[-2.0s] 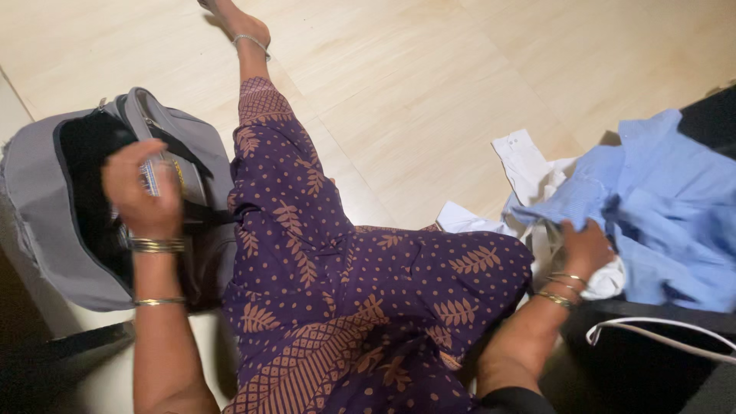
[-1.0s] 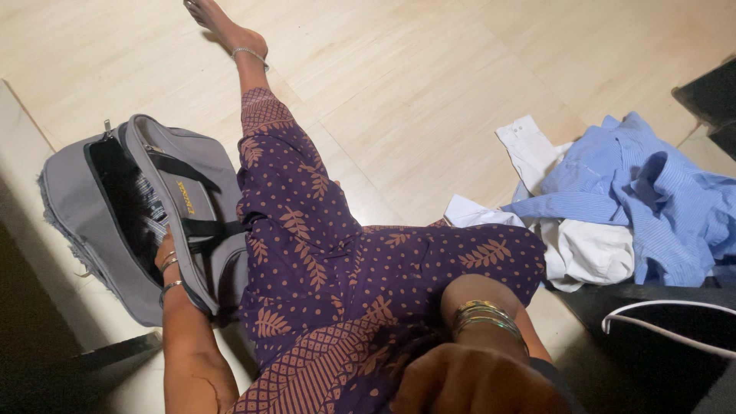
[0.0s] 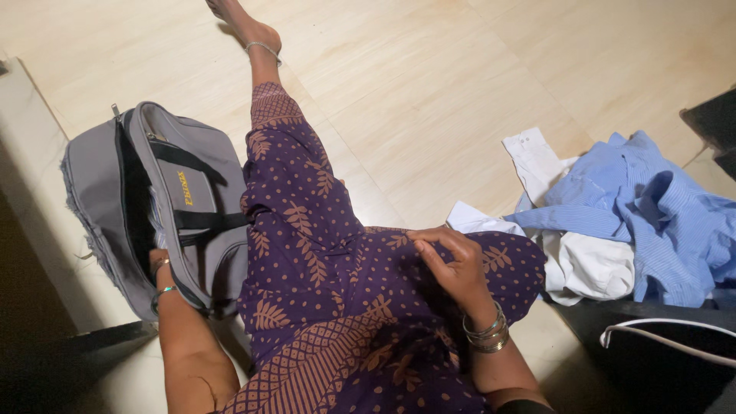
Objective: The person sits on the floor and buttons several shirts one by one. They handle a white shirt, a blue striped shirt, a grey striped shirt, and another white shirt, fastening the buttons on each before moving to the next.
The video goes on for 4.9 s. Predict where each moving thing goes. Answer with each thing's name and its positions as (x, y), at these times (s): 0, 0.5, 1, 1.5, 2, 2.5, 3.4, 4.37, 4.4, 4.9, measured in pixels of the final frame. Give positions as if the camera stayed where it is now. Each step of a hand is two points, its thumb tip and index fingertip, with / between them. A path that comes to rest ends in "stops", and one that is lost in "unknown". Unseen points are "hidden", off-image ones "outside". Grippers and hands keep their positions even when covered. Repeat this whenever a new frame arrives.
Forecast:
grey striped shirt: (158, 219) (83, 130) (308, 238) (354, 282) (357, 271) (324, 223) (353, 261) (382, 209) (382, 203) (372, 68)
left hand: (151, 227)/(152, 225) (112, 195)/(92, 188) (257, 222)/(250, 204) (348, 318)/(328, 288) (339, 293)/(332, 260) (268, 228)/(277, 218) (322, 336)/(348, 298) (259, 212)/(265, 203) (256, 198)/(262, 190) (145, 117)/(154, 95)
right hand: (418, 244)/(413, 238) (419, 238)/(416, 232) (459, 221)/(482, 183) (365, 316)/(350, 263) (390, 302)/(388, 291) (417, 241)/(415, 239) (398, 288)/(375, 252) (501, 178)/(498, 154) (514, 173)/(507, 146) (714, 7)/outside

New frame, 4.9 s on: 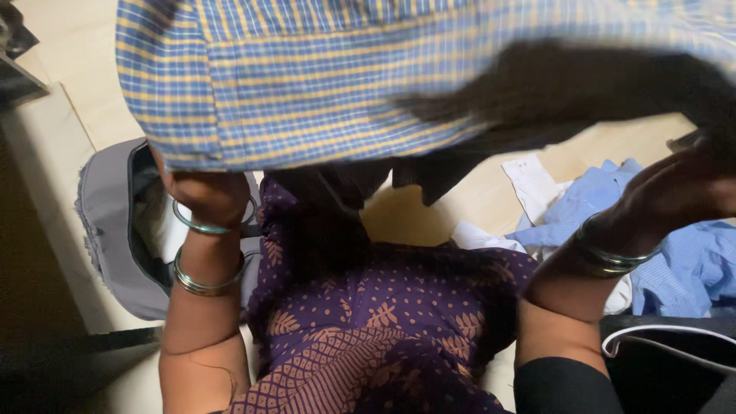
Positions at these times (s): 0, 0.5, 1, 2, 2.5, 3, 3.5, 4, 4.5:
grey striped shirt: (385, 86) (425, 118) (380, 117) (392, 112) (397, 140) (389, 147) stops
left hand: (184, 118)/(192, 101) (299, 14)/outside (382, 224)/(375, 207) (396, 217)/(389, 203) (372, 249)/(356, 245) (379, 265)/(361, 256) (391, 214)/(381, 217) (381, 217)/(379, 212) (381, 216)/(379, 213)
right hand: (678, 42)/outside outside (400, 223)/(409, 197) (416, 205)/(425, 185) (450, 238)/(460, 235) (380, 230)/(377, 222) (388, 218)/(393, 220) stops

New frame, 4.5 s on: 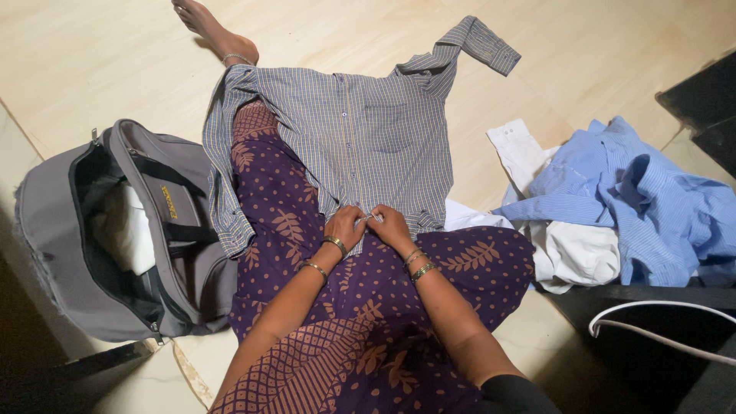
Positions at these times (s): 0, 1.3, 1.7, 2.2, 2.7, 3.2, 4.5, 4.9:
right hand: (369, 219)/(373, 217) (372, 220)/(373, 223) (368, 227)/(371, 227) (367, 226)/(369, 228) (374, 214)/(376, 216) (368, 214)/(371, 192) (364, 216)/(368, 212) (361, 221)/(366, 217)

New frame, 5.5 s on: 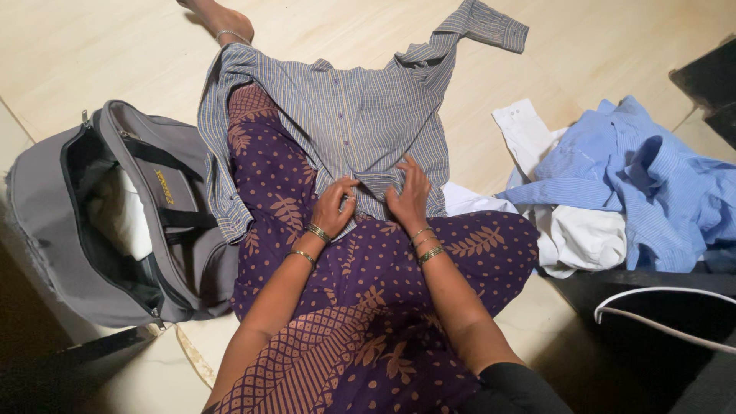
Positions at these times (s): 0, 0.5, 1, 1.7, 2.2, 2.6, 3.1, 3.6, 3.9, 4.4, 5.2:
grey striped shirt: (359, 132) (356, 140) (362, 142) (363, 142) (366, 147) (361, 152) (359, 153) (357, 155) stops
right hand: (389, 189)/(396, 172) (361, 201)/(365, 195) (363, 203)/(367, 198) (372, 198)/(375, 192) (368, 203)/(369, 191) (364, 204)/(364, 200) (358, 206)/(362, 200) (363, 206)/(365, 199) (359, 207)/(363, 203) (358, 205)/(365, 200) (366, 198)/(369, 196)

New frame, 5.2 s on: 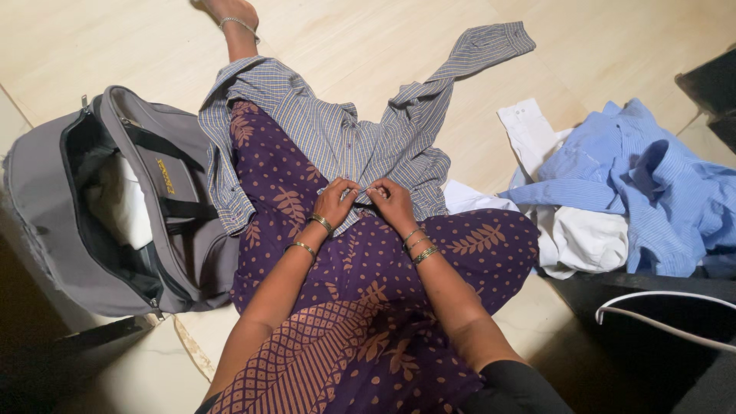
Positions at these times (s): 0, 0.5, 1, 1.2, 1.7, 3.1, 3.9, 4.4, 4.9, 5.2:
left hand: (355, 192)/(356, 189) (332, 175)/(338, 170) (352, 186)/(360, 186) (361, 195)/(356, 191) (352, 194)/(346, 184) (352, 192)/(352, 192) (354, 208)/(349, 201) (351, 192)/(350, 186) (354, 205)/(363, 202) (356, 194)/(354, 182)
right hand: (368, 191)/(371, 189) (391, 177)/(389, 177) (363, 194)/(364, 180) (371, 189)/(369, 185) (360, 194)/(366, 192) (360, 198)/(364, 193) (359, 201)/(362, 198) (383, 181)/(387, 178) (367, 190)/(367, 171) (365, 187)/(362, 184)

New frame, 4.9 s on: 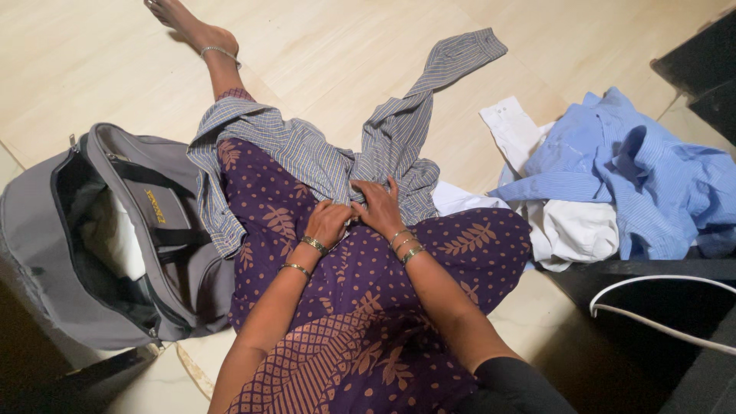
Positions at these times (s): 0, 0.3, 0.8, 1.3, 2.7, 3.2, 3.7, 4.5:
grey striped shirt: (348, 170) (350, 168) (349, 175) (351, 174) (589, 205) (577, 178) (581, 184) (581, 184)
white shirt with black collar label: (116, 236) (116, 236) (116, 236) (116, 236) (116, 236) (111, 242) (107, 247) (116, 256)
left hand: (347, 216)/(355, 212) (348, 205)/(345, 193) (343, 208)/(342, 201) (337, 210)/(343, 201) (192, 230)/(184, 218) (164, 257)/(155, 255) (177, 261)/(169, 258) (106, 275)/(96, 267)
right hand: (358, 200)/(357, 181) (356, 197)/(353, 194) (352, 202)/(355, 198) (351, 206)/(354, 200) (498, 189)/(535, 179) (571, 197)/(612, 205) (502, 193)/(540, 188) (405, 214)/(411, 195)

